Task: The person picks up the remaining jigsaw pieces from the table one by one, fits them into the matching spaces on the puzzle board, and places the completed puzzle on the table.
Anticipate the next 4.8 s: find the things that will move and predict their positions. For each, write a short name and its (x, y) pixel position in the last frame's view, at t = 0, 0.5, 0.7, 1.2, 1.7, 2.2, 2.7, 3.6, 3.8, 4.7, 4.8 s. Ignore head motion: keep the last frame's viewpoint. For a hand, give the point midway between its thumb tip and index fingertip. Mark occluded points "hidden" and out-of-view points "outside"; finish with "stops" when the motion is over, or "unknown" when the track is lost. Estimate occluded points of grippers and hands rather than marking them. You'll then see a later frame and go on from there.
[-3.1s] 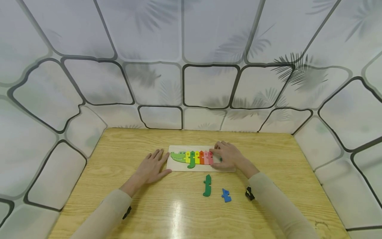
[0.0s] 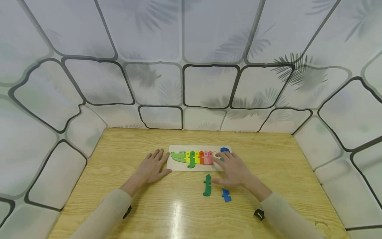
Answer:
right hand: (211, 168) (211, 174) (210, 176) (208, 181) (208, 184) (207, 185) (207, 185) (206, 185) (206, 185) (208, 183) (208, 183)

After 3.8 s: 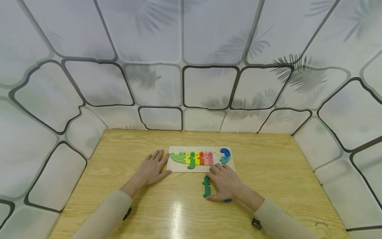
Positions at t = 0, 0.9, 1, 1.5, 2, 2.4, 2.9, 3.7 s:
dark green crocodile leg puzzle piece: (207, 187) (209, 185) (209, 185) (212, 182) (213, 179) (213, 177) (215, 173) (216, 167)
right hand: (206, 186) (208, 184) (208, 184) (210, 181) (211, 178) (212, 175) (214, 172) (215, 166)

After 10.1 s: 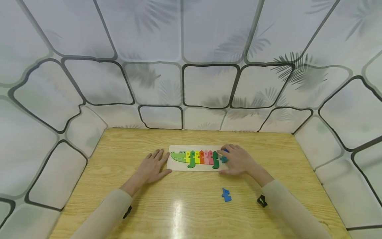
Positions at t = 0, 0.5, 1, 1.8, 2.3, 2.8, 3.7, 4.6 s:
right hand: (217, 162) (219, 164) (221, 169) (223, 178) (223, 185) (223, 191) (223, 194) (224, 196)

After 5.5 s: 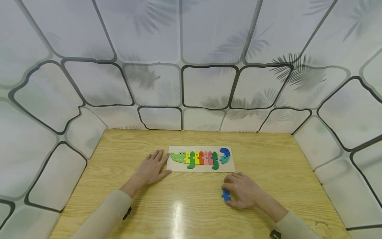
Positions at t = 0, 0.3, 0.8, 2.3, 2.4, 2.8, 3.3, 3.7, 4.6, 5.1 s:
small blue puzzle piece: (226, 195) (225, 192) (224, 188) (221, 171) (221, 170) (220, 167) (219, 163) (220, 161) (218, 159) (219, 158)
right hand: (223, 195) (222, 193) (221, 187) (219, 171) (219, 170) (218, 168) (217, 165) (217, 162) (217, 159) (217, 159)

